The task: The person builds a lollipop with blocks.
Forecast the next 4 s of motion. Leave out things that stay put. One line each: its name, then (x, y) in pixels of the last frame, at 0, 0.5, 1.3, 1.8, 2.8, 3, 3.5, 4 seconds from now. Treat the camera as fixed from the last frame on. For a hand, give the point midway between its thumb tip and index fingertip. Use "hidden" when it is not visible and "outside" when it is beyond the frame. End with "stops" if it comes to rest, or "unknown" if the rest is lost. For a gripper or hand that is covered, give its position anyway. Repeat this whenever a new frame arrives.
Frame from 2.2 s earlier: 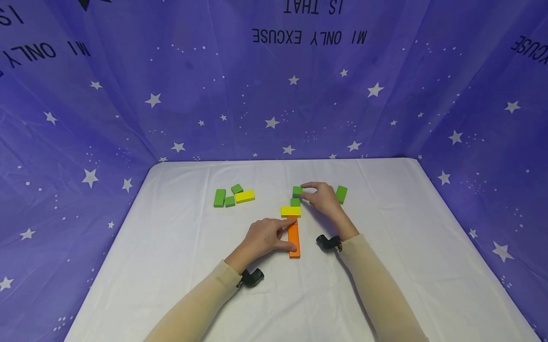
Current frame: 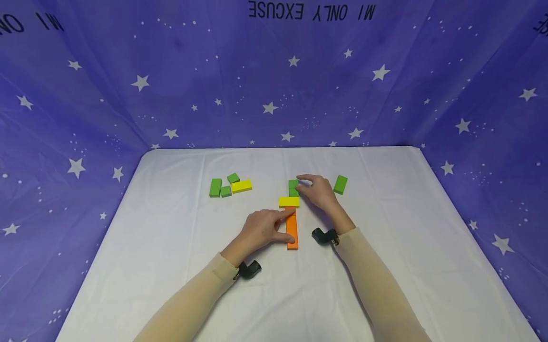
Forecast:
long green rectangular block: (340, 184) (340, 184) (340, 184) (340, 184) (341, 184) (340, 184) (339, 183) (324, 186)
right hand: (296, 182) (310, 174) (334, 171) (341, 176) (342, 185) (342, 186) (340, 184) (324, 184)

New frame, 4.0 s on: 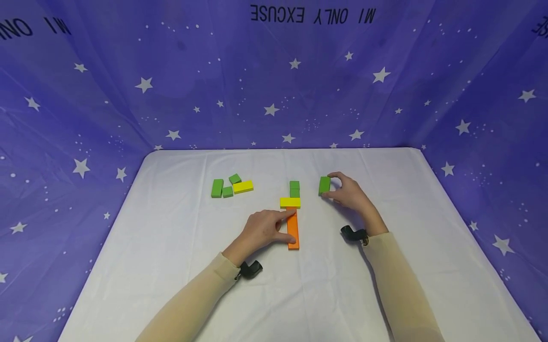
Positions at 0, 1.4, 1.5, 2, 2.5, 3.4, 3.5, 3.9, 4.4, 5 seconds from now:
long green rectangular block: (325, 186) (306, 190) stops
right hand: (325, 185) (306, 190) (306, 190) (304, 190) (304, 190) (299, 196) (298, 198) (296, 204) stops

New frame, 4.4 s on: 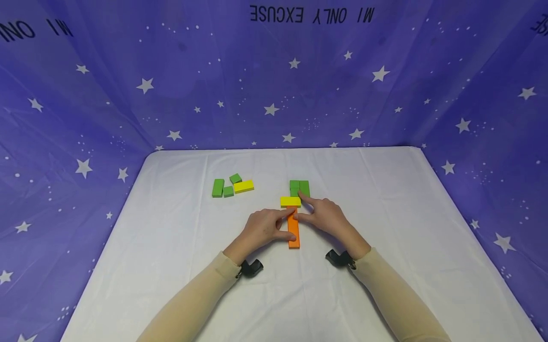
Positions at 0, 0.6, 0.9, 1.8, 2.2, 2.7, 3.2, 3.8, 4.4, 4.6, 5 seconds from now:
small green square block: (229, 192) (229, 192) (229, 192) (229, 192) (229, 192) (228, 191) (228, 191) (228, 190) (240, 185) (249, 186) (258, 188)
left hand: (295, 225) (288, 212) (274, 199) (235, 188) (227, 190) (225, 192) (224, 192) (224, 190) (235, 187) (244, 187) (255, 188)

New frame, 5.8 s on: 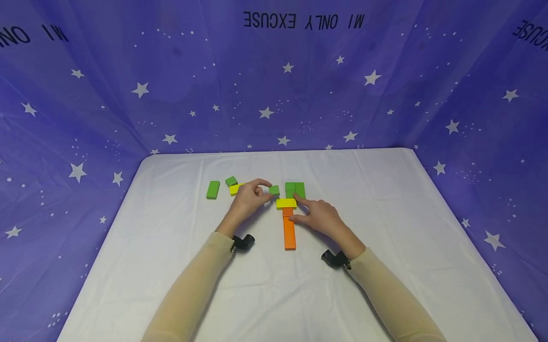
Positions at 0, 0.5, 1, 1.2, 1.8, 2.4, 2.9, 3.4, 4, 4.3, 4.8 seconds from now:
left hand: (271, 192) (275, 193) (276, 194) (276, 194) (274, 193) (275, 194) (269, 185) (241, 173) (233, 177) (229, 179) (226, 180)

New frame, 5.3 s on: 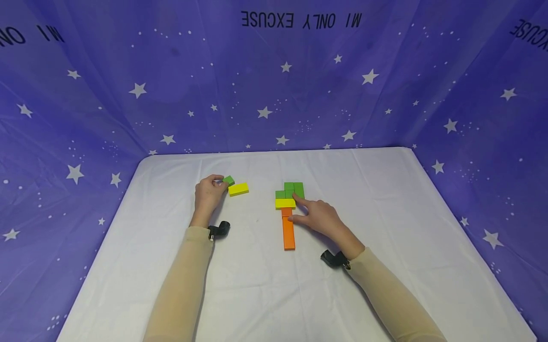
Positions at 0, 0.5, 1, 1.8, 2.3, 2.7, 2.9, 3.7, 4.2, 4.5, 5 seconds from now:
small green square block: (229, 181) (227, 180) (228, 178) (253, 176) (271, 185) (274, 186) (275, 185) stops
left hand: (223, 180) (223, 181) (223, 178) (249, 177) (267, 185) (270, 186) (272, 185) (275, 185) (275, 184) (274, 182) (244, 171)

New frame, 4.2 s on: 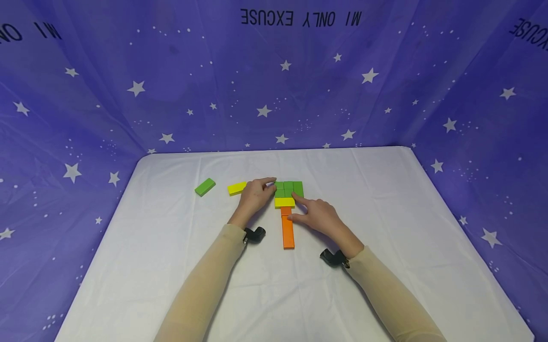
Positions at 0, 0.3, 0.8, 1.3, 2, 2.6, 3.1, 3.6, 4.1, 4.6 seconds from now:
long green rectangular block: (205, 186) (205, 186) (205, 186) (205, 186) (205, 186) (209, 186) (212, 187) (214, 187) (215, 185) (227, 177)
left hand: (274, 183) (273, 181) (243, 170) (210, 172) (197, 182) (200, 184) (205, 186) (209, 187) (210, 186) (223, 178)

